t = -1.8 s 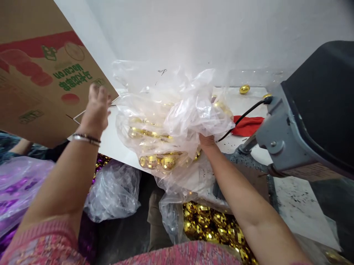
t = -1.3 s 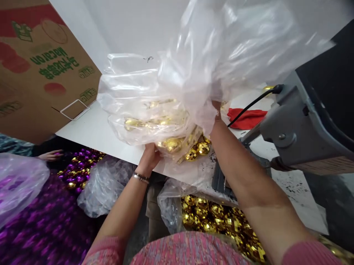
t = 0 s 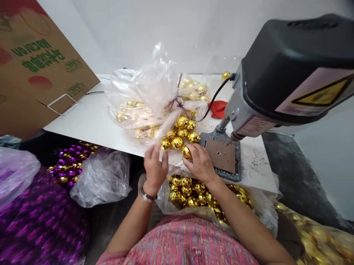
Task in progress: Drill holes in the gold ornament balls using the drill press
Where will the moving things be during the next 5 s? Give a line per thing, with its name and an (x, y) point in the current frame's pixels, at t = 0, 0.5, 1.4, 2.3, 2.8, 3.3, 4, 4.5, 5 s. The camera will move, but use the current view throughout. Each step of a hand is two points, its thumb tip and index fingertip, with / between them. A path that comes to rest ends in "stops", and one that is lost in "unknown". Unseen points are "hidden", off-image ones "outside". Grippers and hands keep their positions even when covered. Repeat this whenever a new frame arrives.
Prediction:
gold ornament ball: (187, 152) (202, 174) (213, 149) (219, 147) (221, 147) stops
drill press lever with red knob: hidden outside outside outside outside outside (336, 146) (317, 154) (301, 165)
left hand: (166, 149)/(160, 141) (211, 179)/(204, 169) (223, 153)/(213, 146) (225, 155)/(219, 142) stops
right hand: (185, 156)/(186, 144) (208, 186)/(210, 167) (237, 221)/(234, 217) (265, 230)/(253, 222) unknown

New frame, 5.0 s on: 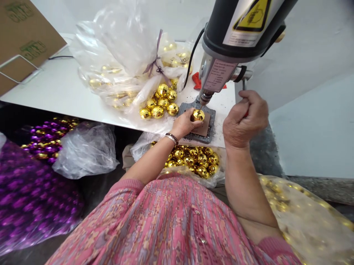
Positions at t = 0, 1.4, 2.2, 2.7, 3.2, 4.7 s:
gold ornament ball: (157, 112) (162, 116) (183, 117) (192, 113) (196, 116) (195, 115)
drill press lever with red knob: (247, 114) (304, 54) (300, 22) (300, 23) (300, 24) (302, 56)
left hand: (200, 123)/(197, 113) (163, 115)/(159, 108) (185, 111)/(184, 109) (195, 115)/(192, 109) (201, 123)/(198, 114) (200, 123)/(196, 115)
right hand: (249, 98)/(237, 91) (293, 34)/(269, 29) outside unknown

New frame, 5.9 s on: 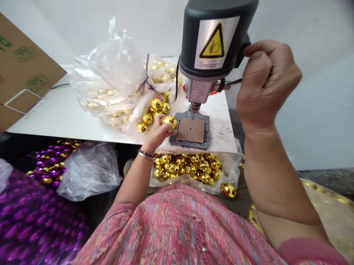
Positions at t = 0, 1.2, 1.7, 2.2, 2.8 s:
gold ornament ball: (169, 123) (181, 124) (188, 124) (192, 124) (192, 125)
drill press lever with red knob: (268, 71) hidden hidden (277, 38) (241, 112)
left hand: (171, 125)/(167, 115) (185, 123)/(181, 116) (192, 129)/(189, 123) (196, 132)/(194, 122) (196, 132)/(193, 124)

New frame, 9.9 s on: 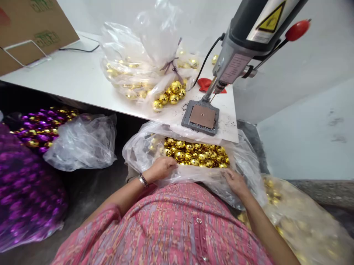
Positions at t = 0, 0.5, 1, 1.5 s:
wide open plastic bag of gold balls: (195, 156) (194, 160) (193, 164) (196, 162)
left hand: (176, 166)/(172, 172) (166, 173)/(163, 179) (163, 173)/(167, 174) (157, 104)/(162, 100)
right hand: (218, 173)/(221, 170) (211, 179)/(212, 176) (175, 163)/(177, 155) (187, 164)/(185, 162)

